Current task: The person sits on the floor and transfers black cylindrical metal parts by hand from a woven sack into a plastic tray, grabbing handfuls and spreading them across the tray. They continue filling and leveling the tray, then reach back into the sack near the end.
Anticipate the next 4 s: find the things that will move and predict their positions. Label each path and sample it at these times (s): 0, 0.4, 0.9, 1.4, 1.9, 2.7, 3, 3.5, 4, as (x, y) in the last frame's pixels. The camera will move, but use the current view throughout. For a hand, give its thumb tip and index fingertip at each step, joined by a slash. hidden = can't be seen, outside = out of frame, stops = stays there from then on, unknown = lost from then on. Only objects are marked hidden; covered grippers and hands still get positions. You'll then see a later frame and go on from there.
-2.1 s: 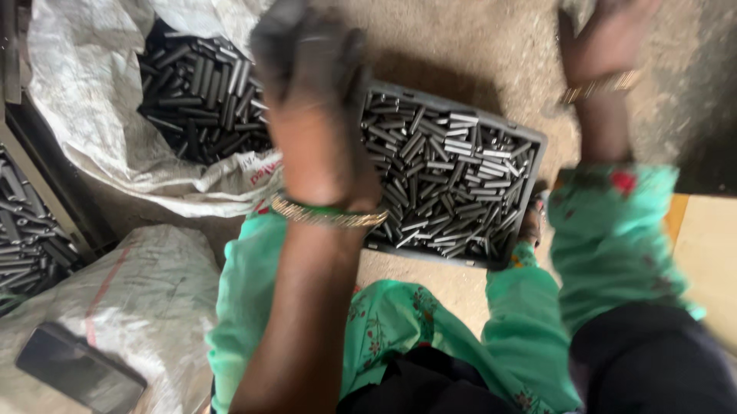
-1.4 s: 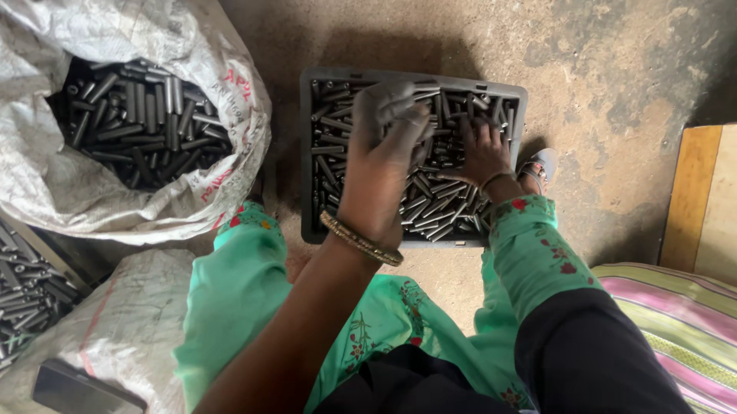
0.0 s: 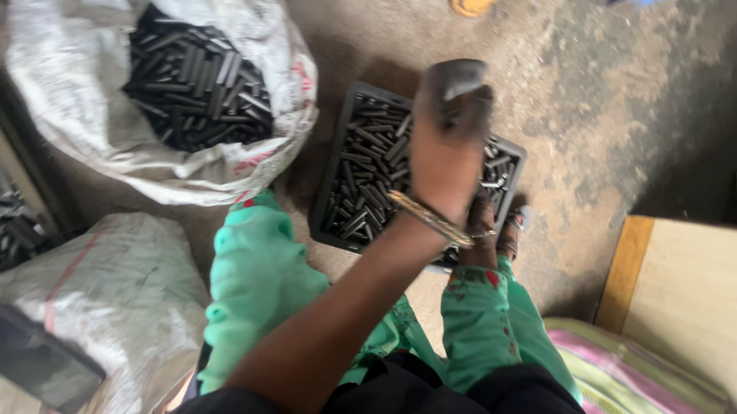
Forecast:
handful of metal tubes: (427, 171) (350, 137) (504, 140) (488, 135) (464, 104) outside (241, 130) hidden hidden
handful of metal tubes: hidden hidden hidden hidden (450, 201) (634, 387) (659, 373) (522, 195) hidden
left hand: (483, 94)/(479, 69) (475, 59)/(469, 25) (502, 106)/(500, 102) (474, 80)/(520, 83) (421, 45)/(496, 36) outside (272, 136)/(266, 105) (418, 167)/(410, 107) (391, 180)/(370, 133)
right hand: (481, 150)/(476, 141) (343, 103)/(332, 83) (535, 142)/(515, 118) (480, 163)/(493, 177) (433, 193)/(446, 186) (628, 381)/(648, 385) (678, 375)/(696, 371) (506, 179)/(510, 162) (417, 174)/(424, 134)

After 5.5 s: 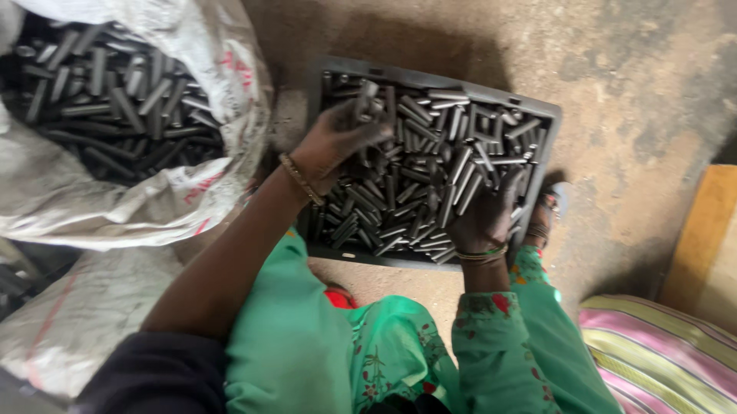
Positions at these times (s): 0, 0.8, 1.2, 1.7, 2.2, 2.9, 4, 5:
handful of metal tubes: (371, 110) (227, 161) (260, 154) (238, 154) (107, 137) hidden hidden hidden
handful of metal tubes: hidden hidden hidden (488, 151) (301, 132) hidden hidden hidden
handful of metal tubes: hidden hidden hidden hidden hidden hidden (355, 106) (47, 117)
handful of metal tubes: hidden hidden hidden hidden hidden hidden (501, 157) (287, 121)
left hand: (382, 128)/(383, 117) (225, 125)/(223, 144) (258, 130)/(266, 139) (234, 129)/(244, 133) (45, 121)/(90, 103) (403, 195)/(402, 135) (361, 94)/(367, 116) (56, 103)/(77, 100)
right hand: (526, 168)/(462, 145) (459, 174)/(489, 156) (402, 176)/(432, 129) (471, 149)/(472, 146) (337, 116)/(302, 91) (421, 196)/(465, 166) (484, 156)/(492, 154) (295, 172)/(299, 106)

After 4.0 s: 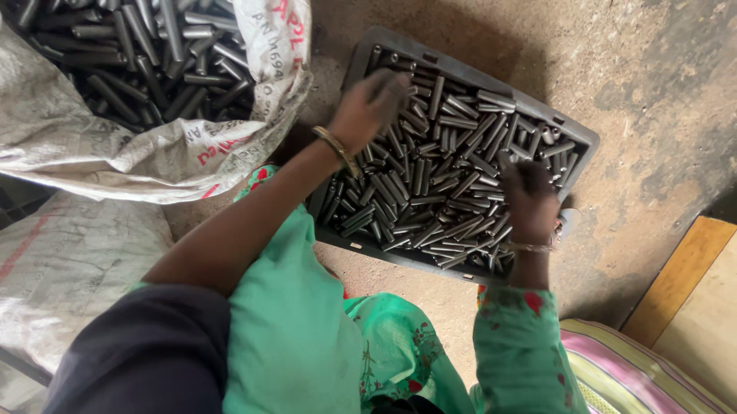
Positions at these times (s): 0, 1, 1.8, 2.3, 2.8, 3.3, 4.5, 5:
handful of metal tubes: (394, 90) (47, 27) hidden hidden hidden hidden hidden hidden
handful of metal tubes: (524, 173) (340, 95) hidden hidden hidden hidden hidden hidden
handful of metal tubes: hidden hidden hidden (475, 187) (511, 212) (403, 122) hidden hidden
handful of metal tubes: hidden hidden hidden hidden (414, 163) (176, 84) hidden hidden
handful of metal tubes: hidden hidden hidden hidden hidden hidden (395, 181) (387, 157)
left hand: (404, 78)/(404, 103) (64, 12)/(88, 14) (407, 208)/(420, 156) (407, 168)/(413, 153) (403, 183)/(408, 179) (215, 107)/(204, 66) (378, 198)/(381, 189) (388, 167)/(392, 145)
right hand: (508, 168)/(515, 167) (338, 154)/(354, 81) (416, 219)/(461, 192) (447, 189)/(464, 179) (575, 212)/(528, 184) (493, 86)/(384, 53) (476, 177)/(470, 183) (540, 181)/(497, 162)

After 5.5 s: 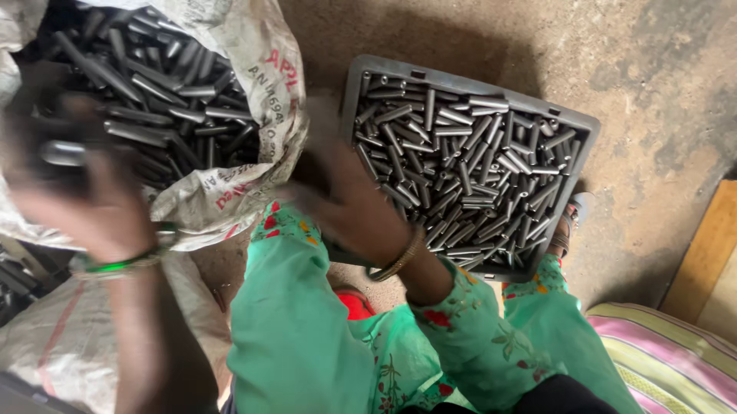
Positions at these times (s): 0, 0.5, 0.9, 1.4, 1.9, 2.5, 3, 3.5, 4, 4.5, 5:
handful of metal tubes: hidden hidden (387, 199) (378, 159) (167, 127) (36, 154) (182, 122) (245, 116) (210, 121) (33, 106) hidden
handful of metal tubes: hidden (477, 141) (488, 174) (501, 206) (483, 180) hidden hidden hidden hidden hidden hidden
handful of metal tubes: hidden hidden hidden hidden hidden hidden hidden (467, 137) (500, 194) (246, 134) hidden
left hand: (125, 128)/(117, 98) (390, 204)/(393, 199) (386, 210)/(392, 205) (390, 167)/(383, 144) (182, 120)/(167, 106) outside/(36, 167) (172, 103)/(182, 123) (250, 101)/(248, 106) (210, 99)/(208, 119) (34, 109)/(26, 95) (414, 205)/(424, 141)
right hand: (298, 193)/(327, 118) (446, 167)/(495, 142) (472, 168)/(496, 159) (520, 193)/(502, 178) (533, 143)/(480, 138) (363, 167)/(389, 103) (430, 139)/(492, 118) (437, 158)/(472, 129) (505, 187)/(509, 173) (293, 221)/(292, 128) (451, 225)/(484, 172)

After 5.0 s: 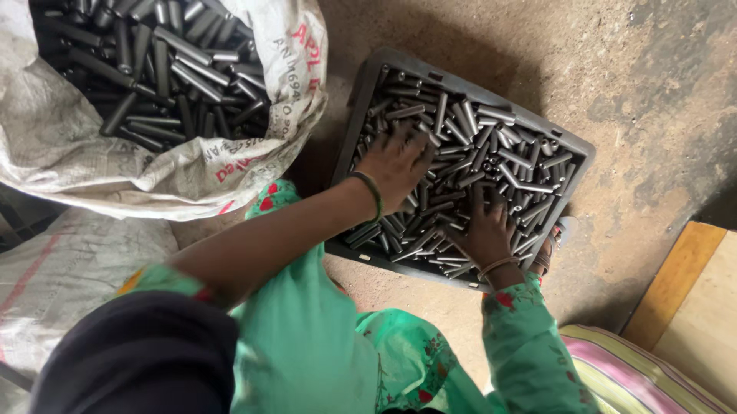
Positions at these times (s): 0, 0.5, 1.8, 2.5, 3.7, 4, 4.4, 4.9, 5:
handful of metal tubes: hidden (472, 201) (268, 68) hidden hidden hidden hidden hidden hidden
handful of metal tubes: hidden hidden hidden (400, 153) (362, 108) (309, 93) (226, 71) hidden hidden
left hand: (410, 206)/(427, 145) (403, 187)/(416, 167) (430, 153)/(439, 134) (401, 168)/(412, 154) (371, 117)/(361, 97) (316, 96)/(295, 79) (240, 77)/(208, 63) (364, 144)/(356, 92) (397, 206)/(407, 148)
right hand: (441, 231)/(479, 183) (461, 199)/(480, 189) (357, 127)/(346, 38) (444, 162)/(486, 147) (511, 172)/(497, 158) (450, 152)/(469, 147) (425, 129)/(434, 113) (474, 193)/(506, 158) (451, 240)/(495, 191)

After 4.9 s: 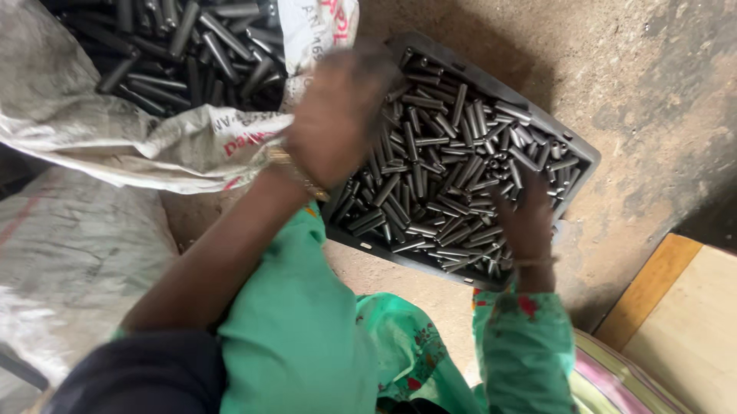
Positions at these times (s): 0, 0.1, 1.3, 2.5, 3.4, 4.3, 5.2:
handful of metal tubes: hidden hidden (417, 141) (293, 40) hidden hidden hidden
handful of metal tubes: hidden hidden (464, 162) (500, 188) hidden hidden hidden
handful of metal tubes: hidden hidden hidden hidden hidden (423, 185) (204, 48)
handful of metal tubes: hidden hidden hidden hidden hidden (480, 205) (447, 105)
left hand: (378, 130)/(377, 73) (402, 196)/(418, 137) (419, 158)/(424, 151) (310, 46)/(308, 35) (401, 154)/(401, 147) (410, 194)/(412, 184) (236, 47)/(206, 43)
right hand: (479, 189)/(514, 157) (449, 234)/(496, 189) (431, 165)/(483, 152) (542, 158)/(513, 148) (459, 243)/(483, 199) (473, 206)/(487, 198) (503, 125)/(453, 56)

